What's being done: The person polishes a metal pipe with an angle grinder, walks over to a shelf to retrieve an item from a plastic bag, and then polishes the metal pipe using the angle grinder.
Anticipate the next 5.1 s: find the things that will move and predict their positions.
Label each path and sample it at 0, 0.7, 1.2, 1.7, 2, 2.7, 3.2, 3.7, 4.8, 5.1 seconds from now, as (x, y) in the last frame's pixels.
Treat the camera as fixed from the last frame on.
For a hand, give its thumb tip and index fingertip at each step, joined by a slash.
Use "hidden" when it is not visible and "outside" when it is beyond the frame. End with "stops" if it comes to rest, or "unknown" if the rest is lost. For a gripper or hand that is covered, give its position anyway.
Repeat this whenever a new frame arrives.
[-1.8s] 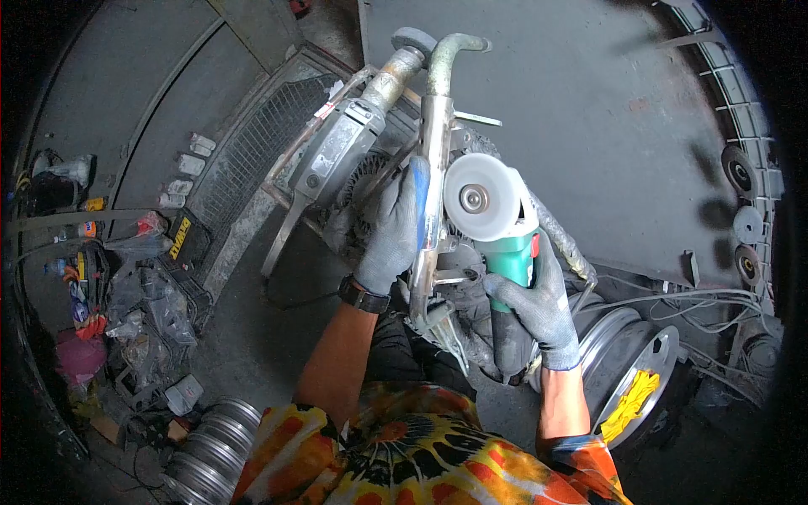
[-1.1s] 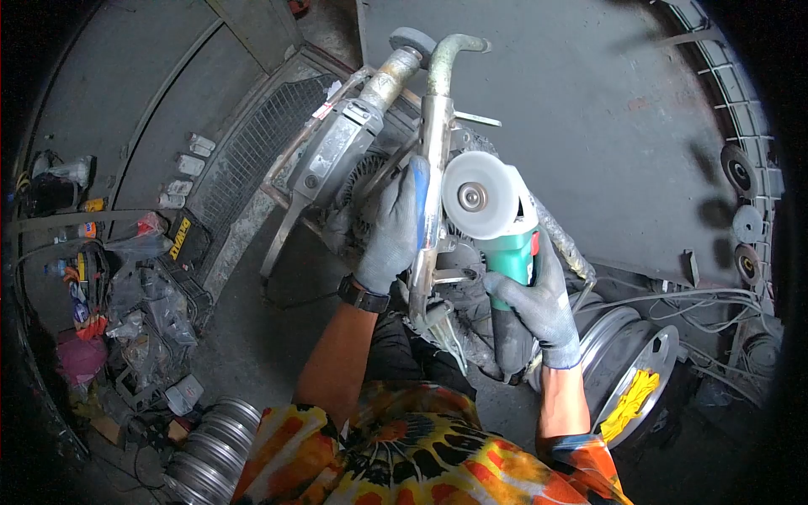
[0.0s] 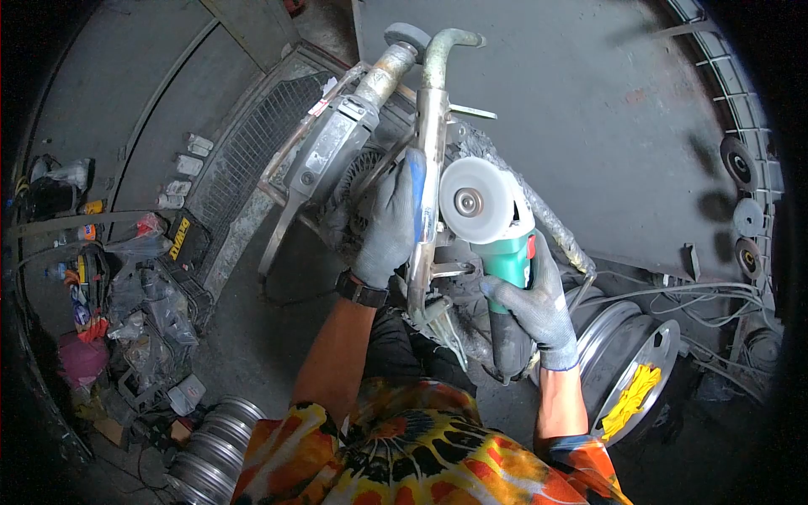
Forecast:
green angle grinder: (504, 259) (503, 264) (503, 268) (503, 270) (503, 272) (501, 276) (499, 281) (499, 283) (499, 291) (499, 294)
left hand: (420, 193)/(407, 147) (417, 170)/(421, 151) (410, 169)/(422, 164) (411, 169)/(420, 160) (418, 181)/(411, 142) (421, 177)/(412, 143) (420, 169)/(424, 148) (426, 182)/(419, 142) (417, 163)/(432, 157) (409, 157)/(433, 167)

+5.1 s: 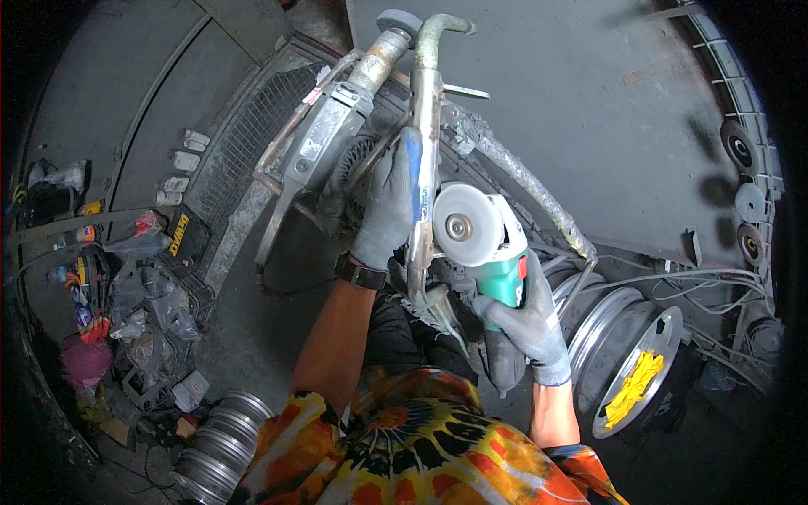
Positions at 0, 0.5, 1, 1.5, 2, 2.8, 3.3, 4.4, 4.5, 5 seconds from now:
green angle grinder: (499, 278) (498, 280) (498, 274) (500, 267) (501, 262) (504, 253) (506, 247) (511, 230) (512, 228) (512, 221)
left hand: (403, 139)/(429, 149) (406, 149)/(420, 143) (424, 176)/(409, 133) (417, 159)/(415, 131) (415, 170)/(408, 134) (420, 168)/(409, 134) (413, 153)/(421, 154) (415, 141)/(436, 149) (410, 140)/(433, 147) (406, 147)/(424, 158)
right hand: (480, 300)/(501, 246) (480, 305)/(502, 250) (481, 298)/(501, 245) (491, 292)/(503, 234) (482, 285)/(508, 227) (487, 276)/(510, 219) (487, 271)/(512, 215) (494, 253)/(519, 194) (495, 250)/(518, 193) (496, 240)/(520, 182)

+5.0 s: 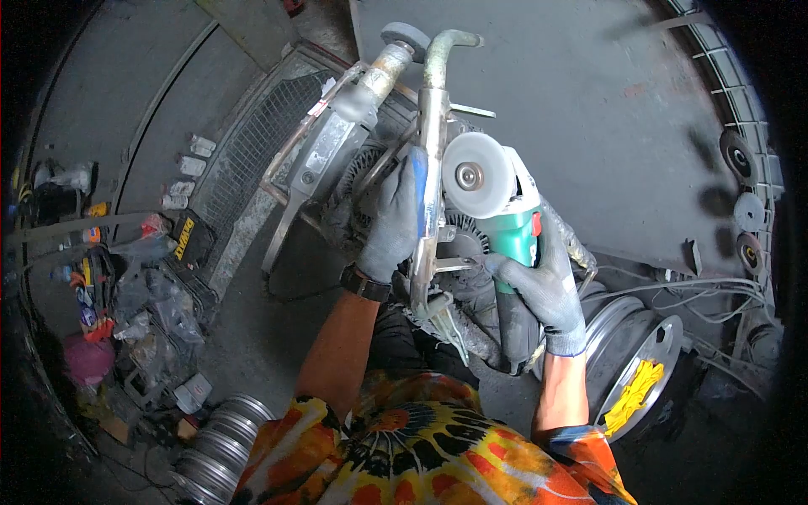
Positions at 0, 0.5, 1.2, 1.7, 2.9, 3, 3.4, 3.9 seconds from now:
green angle grinder: (510, 236) (526, 258) (573, 358) (563, 369) (569, 384) (570, 387) (564, 376) (520, 300)
bent metal pipe frame: (431, 187) (424, 193) (453, 192) (468, 219) (462, 231) (462, 232) (452, 226) (453, 225)
left hand: (409, 163)/(426, 172) (426, 165)/(430, 162) (461, 144)/(471, 185) (492, 196)/(493, 217) (375, 316)/(348, 301) (368, 312)/(345, 298) (372, 335)/(362, 331) (362, 357)/(356, 336)
right hand: (494, 254)/(519, 197) (505, 278)/(529, 223) (563, 364)/(584, 331) (552, 373)/(572, 347) (558, 390)/(576, 367) (558, 393)/(577, 370) (552, 383)/(574, 356) (505, 309)/(528, 282)

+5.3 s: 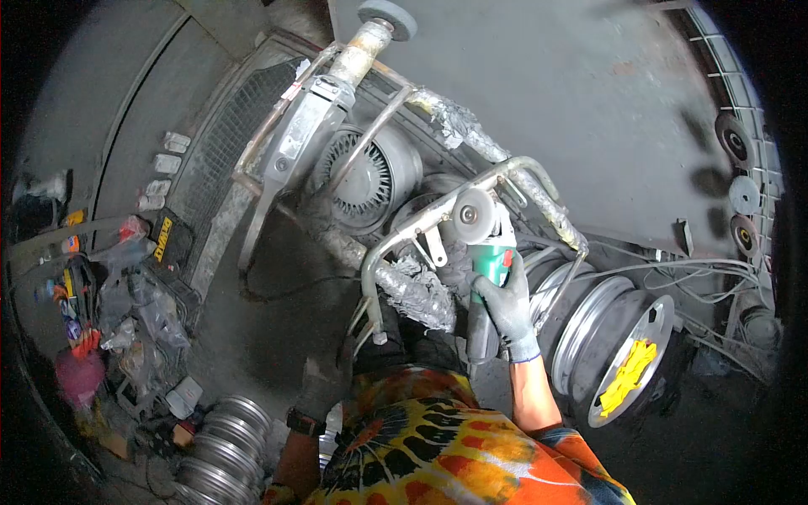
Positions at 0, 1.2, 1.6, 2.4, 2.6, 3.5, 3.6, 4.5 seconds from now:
green angle grinder: (489, 265) (499, 260) (499, 259) (507, 257) (501, 261) (503, 257) (499, 258) (484, 261)
left hand: (349, 344)/(346, 339) (348, 343)/(347, 334) (349, 341)/(346, 329) (350, 342)/(348, 326) (351, 342)/(348, 323) (347, 353)/(341, 336) (340, 355)/(336, 334) (324, 354)/(333, 329)
right hand: (477, 273)/(494, 249) (489, 273)/(511, 230) (492, 274)/(511, 228) (496, 272)/(515, 235) (492, 275)/(512, 235) (492, 268)/(518, 233) (487, 271)/(511, 234) (473, 276)/(488, 249)

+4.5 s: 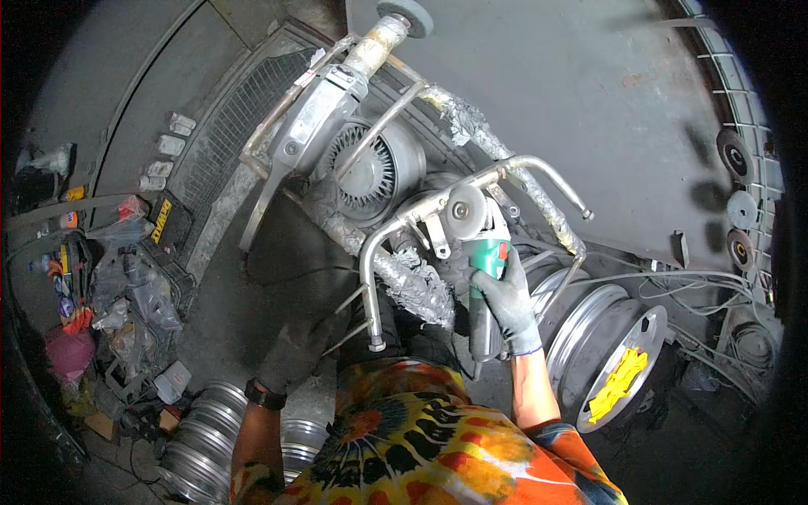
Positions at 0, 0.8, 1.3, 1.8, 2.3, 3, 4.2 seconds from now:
left hand: (319, 341)/(330, 317) (320, 336)/(328, 316) (318, 336)/(326, 314) (332, 339)/(335, 318) (342, 333)/(341, 317) (345, 326)/(344, 314) (317, 337)/(323, 314)
right hand: (473, 271)/(489, 246) (478, 261)/(501, 243) (480, 267)/(486, 255) (472, 252)/(478, 244) (476, 248)/(480, 240) (476, 243)/(485, 239) (470, 256)/(491, 245)

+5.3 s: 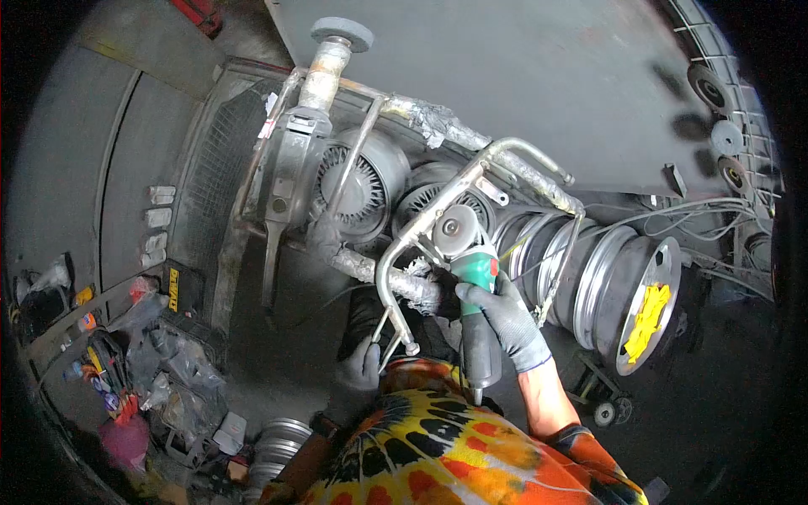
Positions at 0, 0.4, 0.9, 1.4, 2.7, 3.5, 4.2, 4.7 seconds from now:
green angle grinder: (475, 275) (470, 272) (467, 269) (501, 251) (491, 232) (488, 237) (484, 225) (485, 224)
bent metal pipe frame: (432, 213) (433, 212) (433, 212) (425, 211) (419, 210) (417, 212) (406, 217) (408, 215)
left hand: (378, 348)/(373, 340) (378, 345)/(377, 333) (377, 345)/(376, 333) (356, 347)/(364, 340) (324, 314)/(342, 328) (337, 333)/(349, 336) (340, 332)/(357, 337) (346, 332)/(361, 333)
right hand: (462, 285)/(472, 270) (465, 278)/(466, 281) (463, 267)/(455, 281) (495, 267)/(506, 238) (485, 258)/(504, 200) (489, 263)/(500, 203) (497, 254)/(496, 181) (498, 255)/(498, 181)

